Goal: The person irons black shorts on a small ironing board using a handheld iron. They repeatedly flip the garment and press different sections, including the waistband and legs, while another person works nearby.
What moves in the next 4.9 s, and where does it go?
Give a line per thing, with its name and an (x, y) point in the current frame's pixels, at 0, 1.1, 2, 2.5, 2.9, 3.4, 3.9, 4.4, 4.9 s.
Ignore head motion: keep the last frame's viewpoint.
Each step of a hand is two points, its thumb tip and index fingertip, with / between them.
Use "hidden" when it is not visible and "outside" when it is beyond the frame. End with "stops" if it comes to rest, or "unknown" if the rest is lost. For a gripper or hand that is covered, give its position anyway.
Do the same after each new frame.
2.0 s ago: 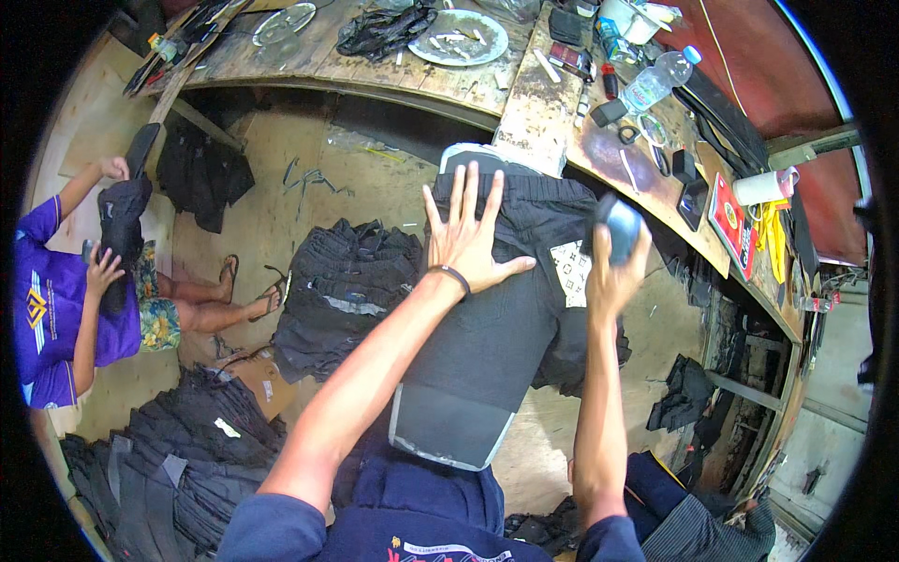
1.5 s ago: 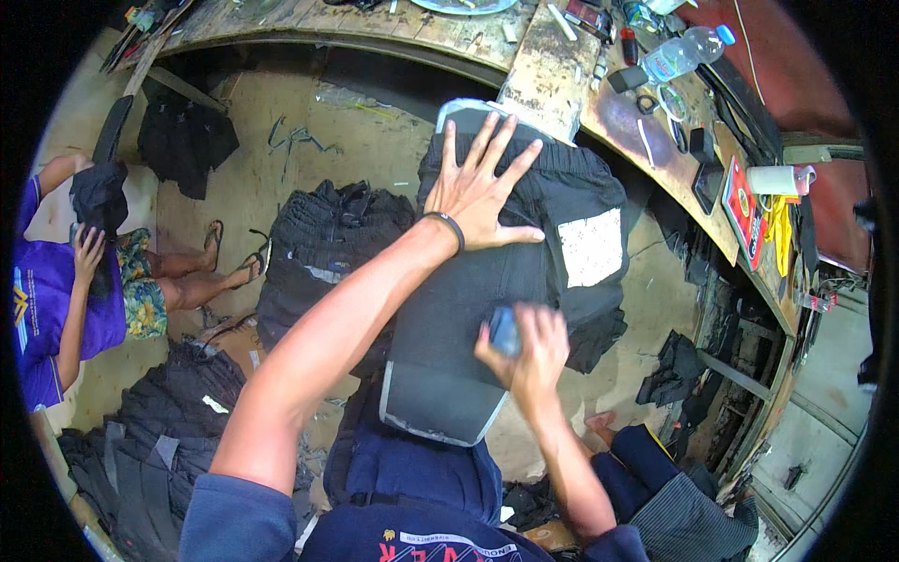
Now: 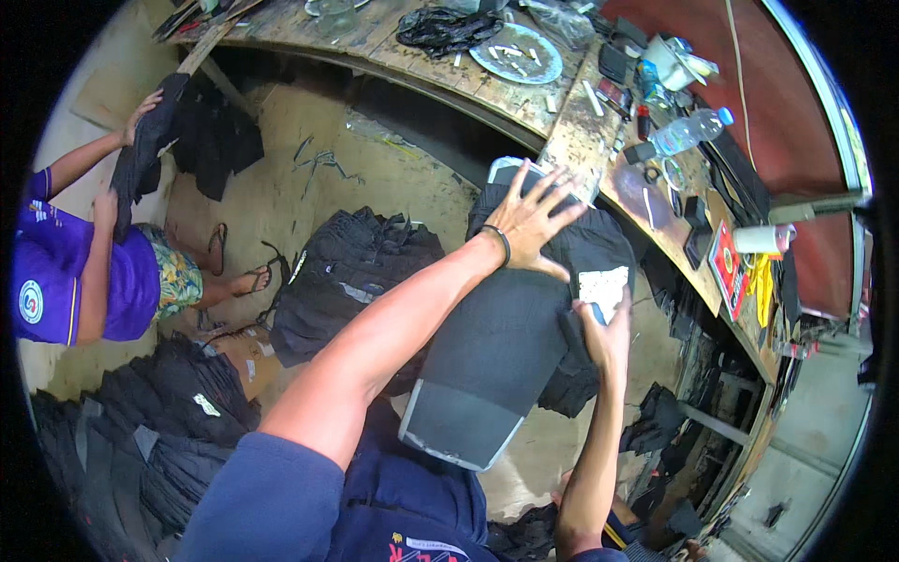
small blue handheld iron: (587, 320) (532, 402) (436, 386) (442, 416) (521, 387) (372, 357) (558, 294) (561, 284) (527, 347)
black shorts with white pocket: (520, 302) (486, 328) (467, 302) (474, 303) (476, 323) (473, 395) (498, 323) (501, 327) (501, 333)
left hand: (564, 276)/(580, 203) (493, 366)/(526, 297) (540, 337)/(589, 274) (536, 334)/(587, 273) (534, 318)/(564, 251) (394, 393)/(402, 369) (472, 272)/(450, 253) (497, 328)/(477, 298) (517, 308)/(507, 254)
right hand: (583, 301)/(609, 289) (537, 379)/(527, 388) (416, 400)/(441, 366) (438, 407)/(458, 377) (487, 395)/(518, 368) (361, 378)/(389, 344) (524, 304)/(571, 295) (538, 278)/(572, 277) (501, 358)/(535, 339)

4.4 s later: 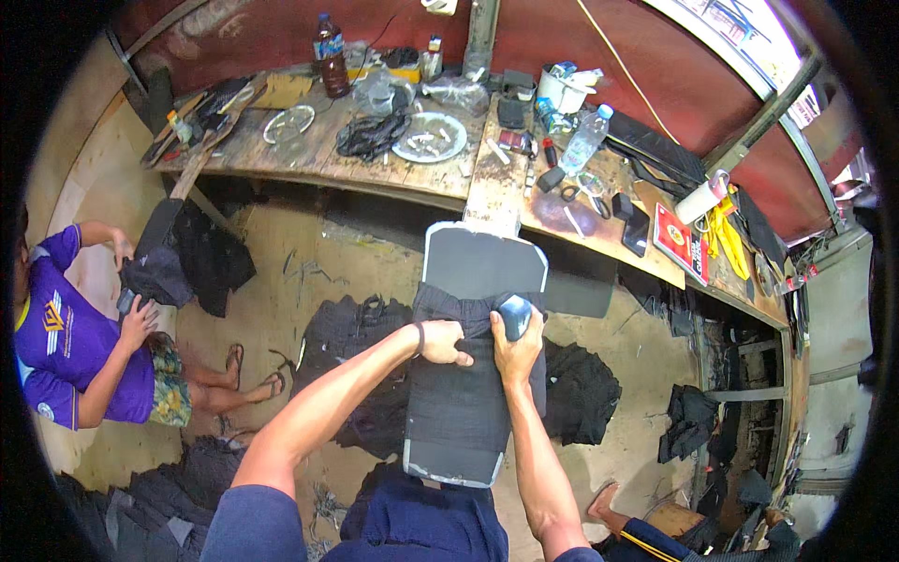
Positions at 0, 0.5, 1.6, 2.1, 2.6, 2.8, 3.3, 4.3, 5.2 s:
small blue handheld iron: (514, 316) (494, 374) (466, 415) (504, 444) (610, 520) (592, 469) (490, 517) (536, 408) (522, 414)
black shorts with white pocket: (471, 365) (472, 370) (473, 369) (455, 403) (599, 471) (580, 391) stops
black shorts with white pocket: (351, 358) (351, 358) (351, 358) (351, 358) (351, 358) (351, 358) (361, 373) (447, 411) (458, 359)
left hand: (471, 369)/(451, 351) (481, 347)/(458, 304) (496, 334)/(469, 260) (417, 424)/(419, 410) (554, 506)/(546, 470) (488, 500)/(477, 480) (352, 376)/(349, 363) (450, 327)/(435, 324) (481, 355)/(467, 336)
right hand: (492, 317)/(523, 307) (475, 389)/(498, 364) (453, 409)/(473, 389) (507, 426)/(501, 429) (625, 494)/(622, 493) (600, 451)/(613, 460) (492, 497)/(490, 491) (516, 393)/(537, 382) (506, 394)/(526, 396)

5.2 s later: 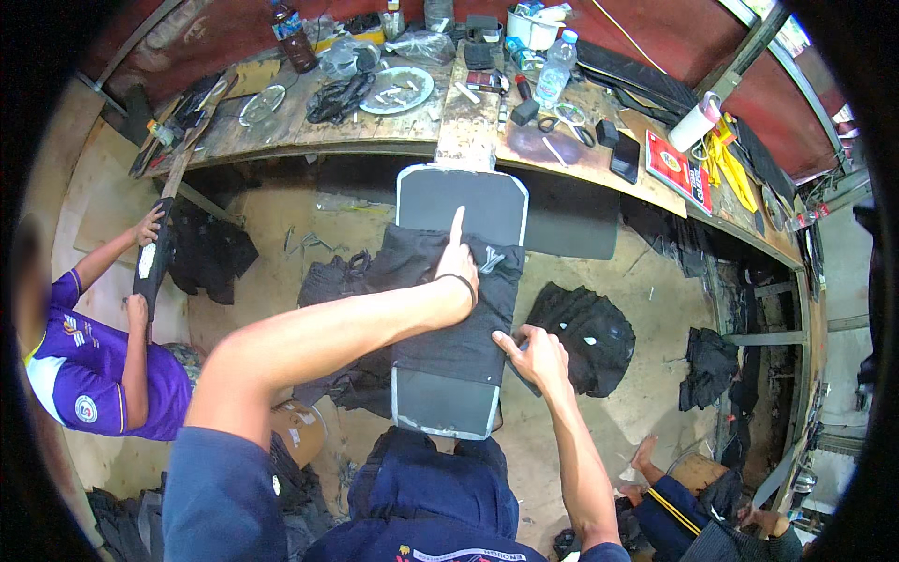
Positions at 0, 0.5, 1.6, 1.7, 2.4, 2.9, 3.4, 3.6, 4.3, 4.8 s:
small blue handheld iron: (518, 357) (450, 342) (456, 378) (499, 331) (430, 298) (512, 259) (489, 342) (489, 336) (488, 306) (463, 366)
black shorts with white pocket: (442, 302) (425, 302) (432, 296) (424, 296) (439, 367) (452, 297) (456, 280) (457, 278) (459, 268) (454, 279)
left hand: (470, 298)/(455, 279) (477, 274)/(475, 228) (478, 269)/(481, 208) (479, 271)/(470, 205) (393, 366)/(376, 341) (435, 283)/(408, 267) (479, 264)/(449, 198) (482, 264)/(463, 199) (493, 260)/(470, 190) (492, 261)/(473, 196)
right hand: (498, 336)/(523, 338) (432, 361)/(447, 323) (447, 367)/(466, 342) (462, 338)/(486, 315) (456, 284)/(412, 290) (484, 271)/(524, 250) (475, 356)/(474, 335) (472, 346)/(489, 320) (477, 325)/(491, 303) (448, 352)/(459, 335)

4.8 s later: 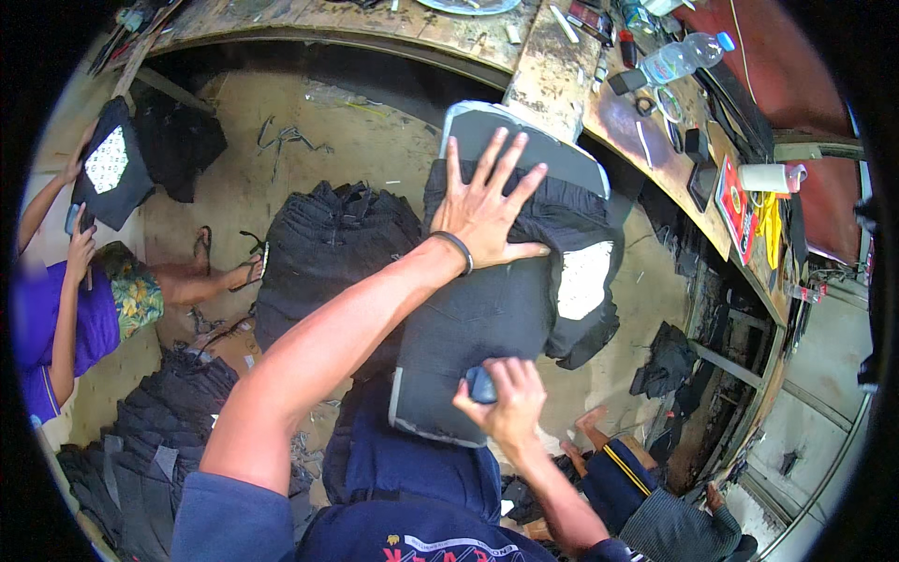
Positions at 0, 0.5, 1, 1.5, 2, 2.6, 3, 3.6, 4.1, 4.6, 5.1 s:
small blue handheld iron: (482, 384) (439, 367) (565, 299) (504, 432) (543, 359) (444, 327) (424, 382) (452, 412) (433, 376) (531, 312) (562, 234)
black shorts with white pocket: (499, 281) (496, 281) (503, 264) (452, 397) (442, 289) (438, 284) (436, 289) (445, 295) (434, 375) (476, 320) (477, 284)
left hand: (539, 254)/(543, 167) (546, 255)/(572, 184) (547, 250)/(563, 165) (391, 377)/(379, 351) (495, 346)/(529, 283) (525, 313)/(580, 242) (527, 310)/(570, 238) (533, 306)/(572, 238) (395, 385)/(400, 380) (464, 271)/(414, 239) (495, 288)/(457, 265)
right hand: (464, 359)/(485, 345) (434, 359)/(449, 341) (526, 303)/(556, 274) (490, 409)/(505, 403) (561, 324)/(546, 331) (423, 330)/(451, 320) (415, 368)/(439, 361) (444, 404)/(465, 394) (404, 369)/(440, 340) (495, 289)/(556, 272) (528, 231)/(574, 221)

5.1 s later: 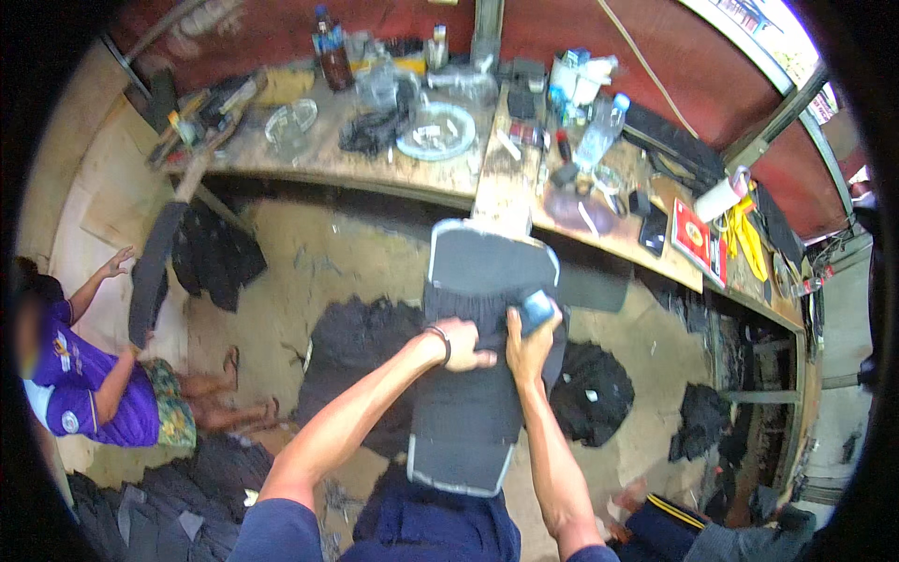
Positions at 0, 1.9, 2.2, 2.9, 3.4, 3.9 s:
small blue handheld iron: (534, 311) (472, 434) (471, 427) outside (562, 492) (488, 524)
black shorts with white pocket: (478, 365) (486, 371) (498, 362) (510, 520) (587, 391) (587, 391)
left hand: (489, 363)/(459, 352) (500, 340)/(472, 267) (504, 332)/(474, 258) outside/(499, 518) (437, 467)/(431, 451) (391, 407)/(392, 395)
right hand: (506, 313)/(543, 299) (461, 408)/(477, 392) (465, 411)/(487, 398) (565, 542)/(561, 535) (562, 473)/(584, 470) (475, 514)/(485, 500)

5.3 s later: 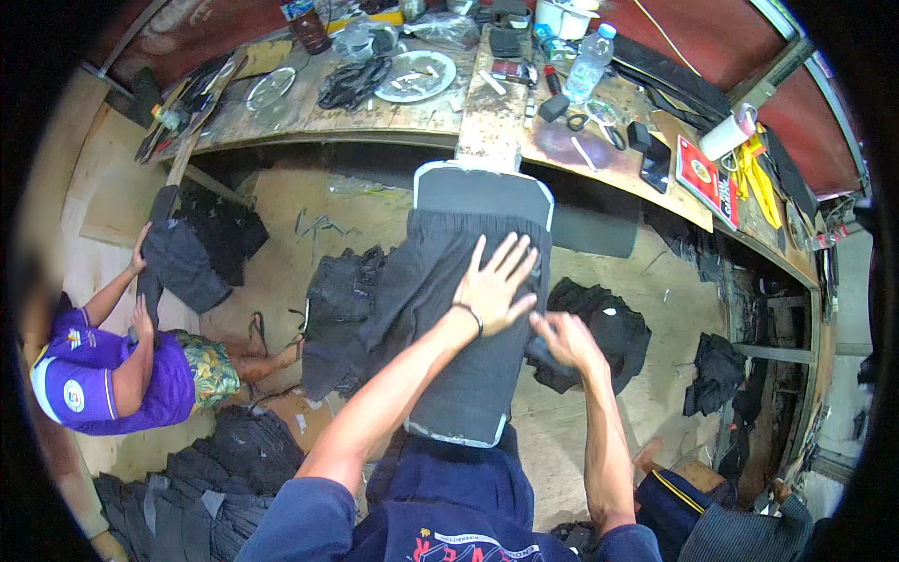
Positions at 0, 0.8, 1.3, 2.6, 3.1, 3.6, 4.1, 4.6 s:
small blue handheld iron: (545, 344) (475, 381) (447, 319) (433, 398) (529, 318) (496, 304) (486, 352) (452, 331)
black shorts with white pocket: (449, 309) (461, 302) (465, 294) (461, 409) (472, 316) (504, 270) (500, 272) (497, 274)
left hand: (528, 307)/(530, 259) (511, 280)/(510, 256) (512, 270)/(493, 236) (416, 400)/(415, 391) (488, 301)/(421, 242) (514, 239)/(483, 169) unknown
right hand: (527, 327)/(543, 341) (457, 380)/(498, 354) (433, 335)/(451, 306) (408, 396)/(443, 350) (503, 300)/(555, 282) (490, 297)/(516, 266) (473, 340)/(488, 323) (444, 337)/(458, 319)

